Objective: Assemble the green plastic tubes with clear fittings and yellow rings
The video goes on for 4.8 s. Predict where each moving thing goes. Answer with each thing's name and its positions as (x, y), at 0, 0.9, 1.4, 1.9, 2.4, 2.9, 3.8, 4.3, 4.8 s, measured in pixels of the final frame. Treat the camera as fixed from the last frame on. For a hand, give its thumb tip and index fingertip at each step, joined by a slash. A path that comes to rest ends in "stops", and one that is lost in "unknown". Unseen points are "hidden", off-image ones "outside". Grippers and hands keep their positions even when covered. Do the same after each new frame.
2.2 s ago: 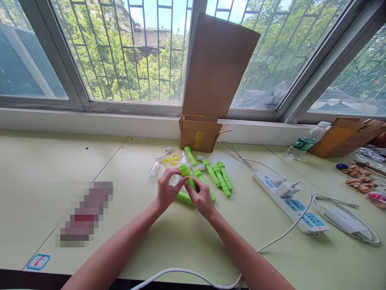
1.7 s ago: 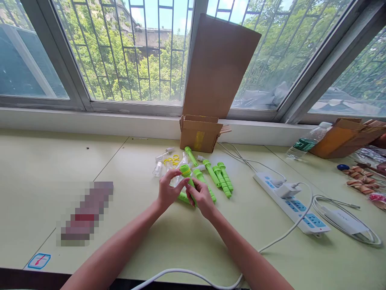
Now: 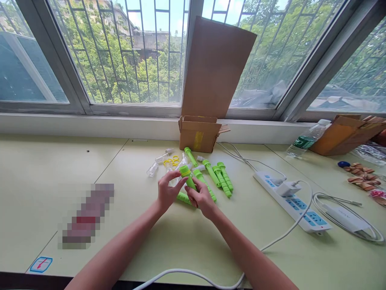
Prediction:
left hand: (186, 180)/(181, 175) (186, 180)/(182, 175) (185, 178)/(179, 174) (187, 181)/(182, 175) (187, 181)/(181, 176) (186, 181)/(185, 182) (174, 171)/(177, 175) (177, 175)/(178, 178) (182, 181)/(182, 177)
right hand: (185, 187)/(185, 187) (187, 185)/(186, 188) (186, 183)/(183, 188) (185, 188)/(189, 192) (187, 188)/(189, 190) (187, 189)/(189, 192) (188, 185)/(184, 183) (187, 182)/(189, 179) (190, 183)/(192, 179)

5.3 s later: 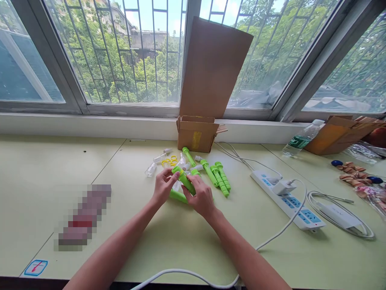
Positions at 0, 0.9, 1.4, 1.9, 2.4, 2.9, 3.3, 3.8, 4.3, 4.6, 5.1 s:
white fitting with thin stem: hidden hidden hidden hidden (161, 165) (168, 169) (167, 164) (168, 165) (173, 167) stops
left hand: (179, 174)/(179, 173) (168, 165)/(167, 166) (167, 173)/(165, 172) (166, 173)/(162, 173) (166, 166)/(163, 163) (174, 170)/(168, 164) (171, 168)/(169, 164) (171, 167)/(166, 157) (175, 171)/(168, 158) (175, 170)/(170, 158) (162, 165)/(163, 160)

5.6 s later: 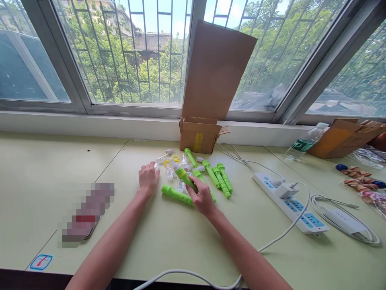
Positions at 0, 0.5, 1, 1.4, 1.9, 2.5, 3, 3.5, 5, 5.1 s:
small clear plastic bottle fitting: (156, 168) (154, 160) (154, 161) (166, 164) (168, 169) (167, 168) stops
left hand: (158, 171)/(155, 165) (158, 162)/(148, 156) (156, 161)/(144, 154) (171, 167)/(162, 155) (170, 167)/(166, 162) stops

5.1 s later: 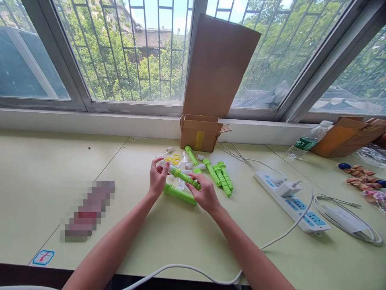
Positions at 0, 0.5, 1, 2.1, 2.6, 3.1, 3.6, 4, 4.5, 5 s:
left hand: (169, 163)/(165, 159) (170, 164)/(165, 160) (171, 164)/(166, 160) (171, 163)/(167, 160) (172, 163)/(169, 160) (172, 164)/(169, 160) (172, 164)/(169, 157) (174, 164)/(171, 161) stops

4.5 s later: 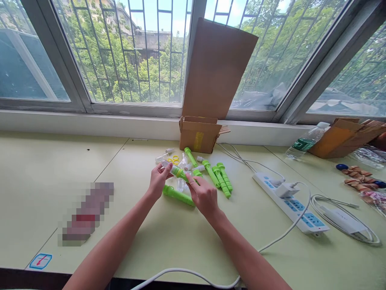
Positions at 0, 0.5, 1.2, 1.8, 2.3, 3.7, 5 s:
left hand: (172, 165)/(173, 164) (172, 165)/(173, 163) (172, 166)/(174, 163) (173, 166)/(175, 164) (172, 165)/(174, 163) (173, 165)/(176, 165) (177, 168)/(180, 165)
right hand: (191, 184)/(186, 174) (186, 186)/(184, 175) (185, 187)/(180, 181) (190, 184)/(186, 173) (186, 187)/(183, 174) (183, 187)/(182, 174) (182, 185)/(181, 174)

